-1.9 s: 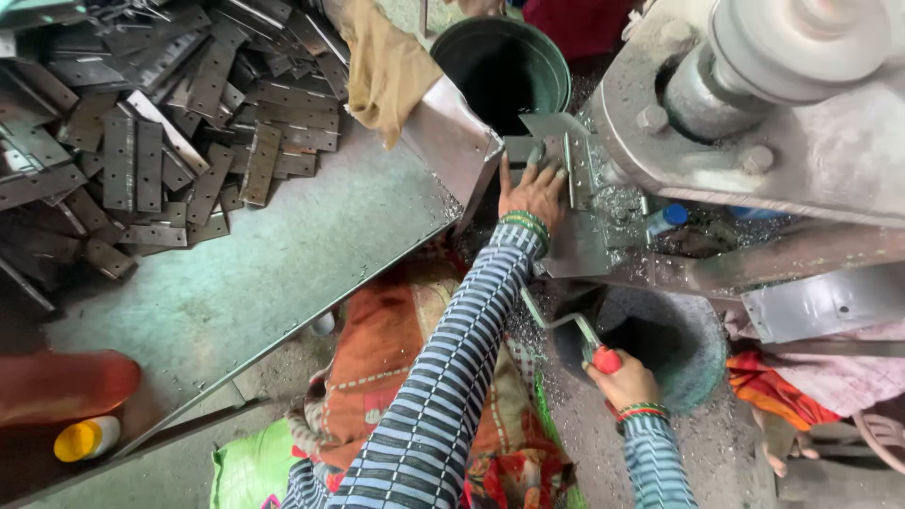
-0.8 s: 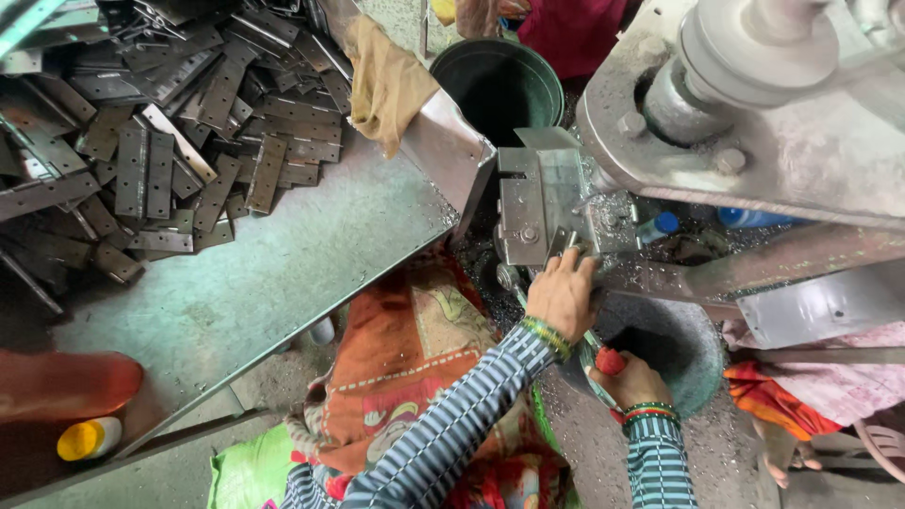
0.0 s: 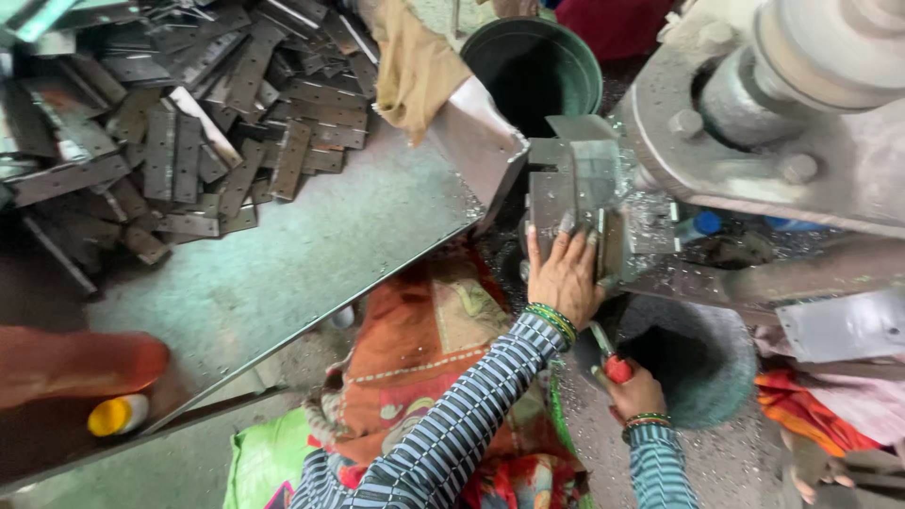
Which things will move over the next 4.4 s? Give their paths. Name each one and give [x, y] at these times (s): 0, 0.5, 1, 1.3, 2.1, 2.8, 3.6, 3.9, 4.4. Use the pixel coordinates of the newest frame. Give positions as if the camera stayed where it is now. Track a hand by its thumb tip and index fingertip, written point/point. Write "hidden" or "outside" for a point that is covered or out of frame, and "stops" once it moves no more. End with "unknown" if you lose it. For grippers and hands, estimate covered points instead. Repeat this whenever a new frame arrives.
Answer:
red-handled crank lever: [617, 369] [617, 369] [616, 373] [634, 370] [613, 375] [609, 372] [628, 359] stops
steel hinge: [601, 243] [595, 239] [593, 245] [591, 236] [590, 199] [586, 175] hidden hidden hidden
steel hinge with brownish leaf: [290, 160] [290, 160] [290, 160] [290, 160] [290, 160] [290, 160] [290, 160] [286, 142] [312, 170]
left hand: [599, 285]/[587, 232] [597, 287]/[587, 238] [582, 296]/[583, 247] [583, 281]/[582, 240] [580, 240]/[586, 211] [572, 221]/[582, 195] [420, 247]/[433, 214] [305, 170]/[283, 138] [300, 147]/[290, 121]
right hand: [595, 367]/[617, 363] [597, 374]/[616, 369] [591, 375]/[610, 373] [609, 379]/[630, 379] [591, 374]/[614, 370] [587, 374]/[607, 370] [598, 367]/[623, 353] [596, 361]/[617, 350] [590, 360]/[612, 353]

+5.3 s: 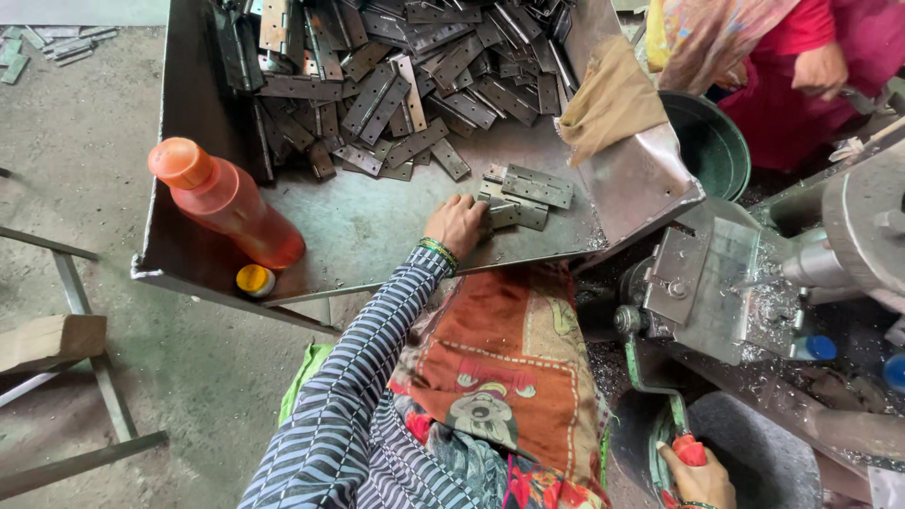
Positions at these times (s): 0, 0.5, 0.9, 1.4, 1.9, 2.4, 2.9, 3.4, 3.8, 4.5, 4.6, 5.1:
red-handled crank lever: [689, 450] [685, 449] [681, 456] [677, 458] [686, 466] [704, 467] [698, 470] [691, 470] [682, 464] [690, 467] [698, 463] [699, 448]
steel hinge with brownish leaf: [498, 215] [491, 226] [581, 246] [709, 342] [715, 324] [717, 307] [724, 289] [726, 278] [730, 265] [728, 259] [723, 270] [719, 293]
left hand: [485, 223]/[488, 203] [475, 220]/[478, 209] [560, 256]/[561, 241] [667, 354]/[683, 310] [690, 373]/[702, 321] [698, 352]/[706, 305] [700, 322]/[714, 292] [704, 306]/[716, 275] [705, 280]/[721, 259] [710, 289]/[723, 257] [707, 313]/[713, 272] [707, 356]/[745, 350]
right hand: [655, 441]/[678, 446] [656, 442]/[679, 455] [653, 450]/[679, 458] [652, 454]/[675, 463] [662, 460]/[688, 463] [675, 468]/[703, 479] [671, 473]/[699, 482] [667, 467]/[685, 479] [661, 458]/[681, 467] [665, 463]/[689, 472] [671, 461]/[699, 467] [668, 448]/[704, 450]

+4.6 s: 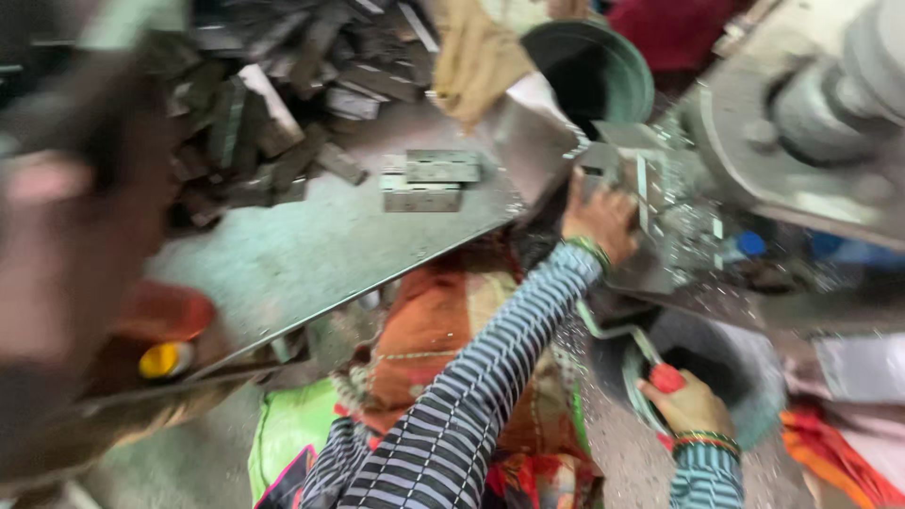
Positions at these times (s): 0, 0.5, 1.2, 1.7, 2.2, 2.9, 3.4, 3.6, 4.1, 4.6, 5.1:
red-handled crank lever: [666, 379] [664, 365] [663, 375] [677, 369] [672, 361] [673, 367] [674, 369] [674, 368] [674, 367] [662, 380] [661, 387]
steel hinge with brownish leaf: [641, 194] [641, 219] [641, 258] [641, 258] [641, 258] [641, 258] [641, 258] [641, 258] [641, 258] [641, 258] [650, 253]
left hand: [636, 240]/[632, 198] [642, 285]/[673, 270] [587, 297]/[587, 251] [408, 255]/[374, 219] [393, 258]/[355, 214] [397, 250]/[342, 212] [389, 241]/[333, 212] [389, 249]/[334, 213] [384, 273]/[332, 224] [551, 294]/[543, 246] [658, 307]/[639, 247]
right hand: [641, 386]/[668, 381] [636, 374]/[670, 363] [636, 381]/[663, 381] [628, 355]/[655, 359] [620, 348]/[646, 351] [618, 349]/[645, 351] [625, 355]/[651, 356] [625, 354]/[651, 354] [621, 352]/[647, 351] [636, 387]/[667, 384] [632, 389]/[659, 385]

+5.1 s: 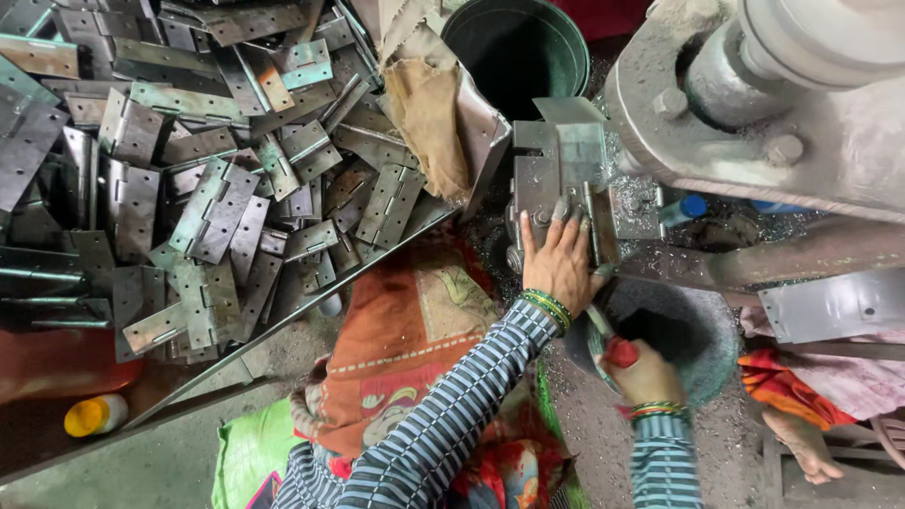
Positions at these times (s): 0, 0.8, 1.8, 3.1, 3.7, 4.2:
red-handled crank lever: [621, 352] [611, 353] [610, 354] [610, 353] [621, 333] [619, 334]
steel hinge with brownish leaf: [593, 226] [589, 224] [586, 180] [582, 154] hidden hidden
left hand: [605, 279]/[582, 221] [576, 279]/[579, 232] [571, 227]/[577, 199] [565, 221]/[577, 196] [515, 264]/[526, 226] [238, 278]/[188, 239]
right hand: [594, 358]/[619, 351] [589, 356]/[609, 350] [585, 359]/[605, 355] [592, 355]/[611, 353] [589, 340]/[605, 320] [598, 364]/[574, 337]

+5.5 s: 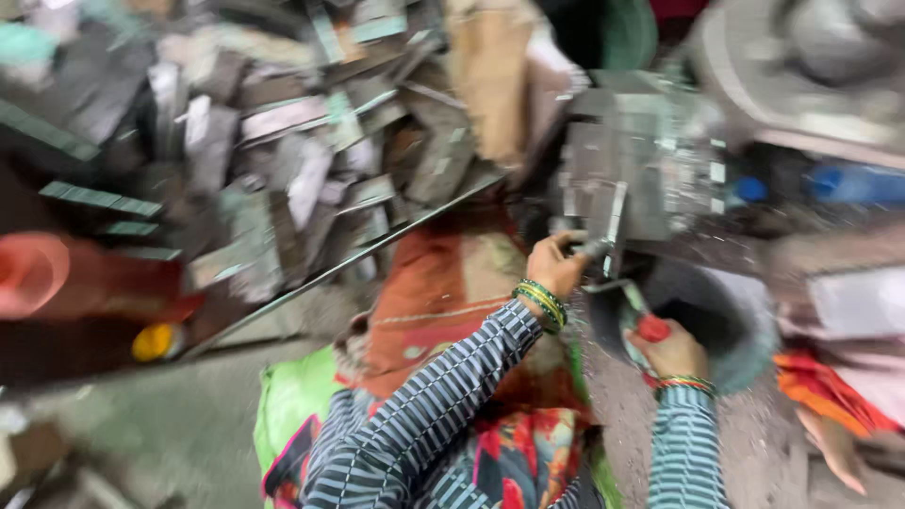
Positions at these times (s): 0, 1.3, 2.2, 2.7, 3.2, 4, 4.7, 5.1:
steel hinge: [611, 229] [641, 199] [641, 199] [641, 199] [643, 200] [640, 193] [640, 151] [638, 138]
dark steel hinge: [263, 243] [263, 243] [280, 171] [398, 122] stops
left hand: [594, 253]/[588, 240] [571, 270]/[542, 230] [286, 194]/[263, 170] [546, 227]/[552, 187] [646, 262]/[635, 208] [636, 248]/[627, 194] [638, 195]/[628, 158] [637, 180]/[628, 144]
right hand: [626, 332]/[654, 329] [629, 326]/[653, 325] [631, 329]/[656, 334] [630, 337]/[653, 336] [623, 340]/[641, 338] [634, 341]/[650, 339] stops

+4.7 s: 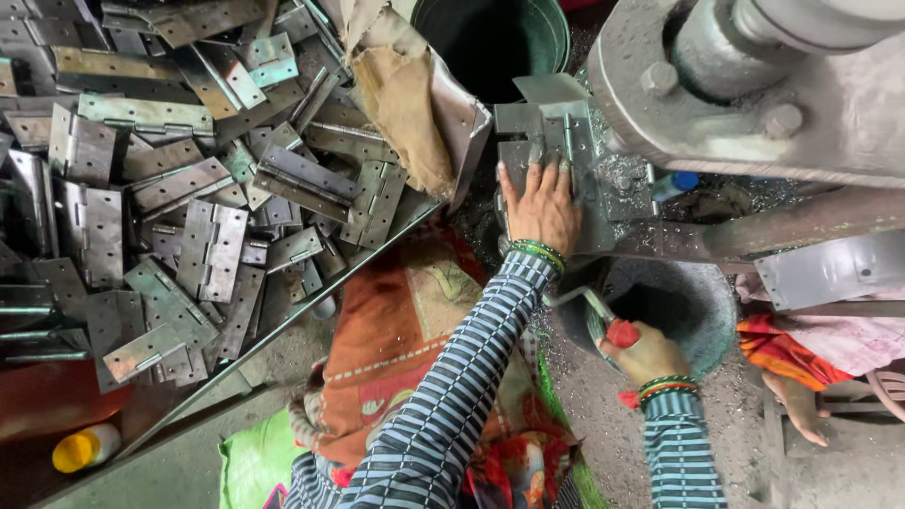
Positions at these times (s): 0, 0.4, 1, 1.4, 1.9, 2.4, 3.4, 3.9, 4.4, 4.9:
red-handled crank lever: [622, 334] [623, 331] [617, 329] [617, 324] [615, 326] [614, 332] [628, 325] [614, 332] [607, 334] [602, 333]
steel hinge: [570, 156] [567, 142] [567, 141] [589, 261] [573, 209] [578, 204] [571, 187] [571, 178] [571, 159] [566, 132]
left hand: [576, 199]/[561, 163] [573, 184]/[559, 148] [580, 185]/[558, 138] [571, 273]/[593, 257] [607, 258]/[598, 215] [591, 250]/[569, 202] [574, 235]/[560, 187] [575, 229]/[564, 184] [577, 209]/[562, 165] [557, 188]/[566, 149]
right hand: [599, 344]/[621, 339] [603, 345]/[618, 340] [597, 341]/[616, 337] [594, 337]/[620, 325] [593, 336]/[617, 328] [591, 335]/[611, 331] [606, 340]/[633, 335] [594, 338]/[614, 336] [586, 338]/[606, 334] [579, 333]/[600, 331]

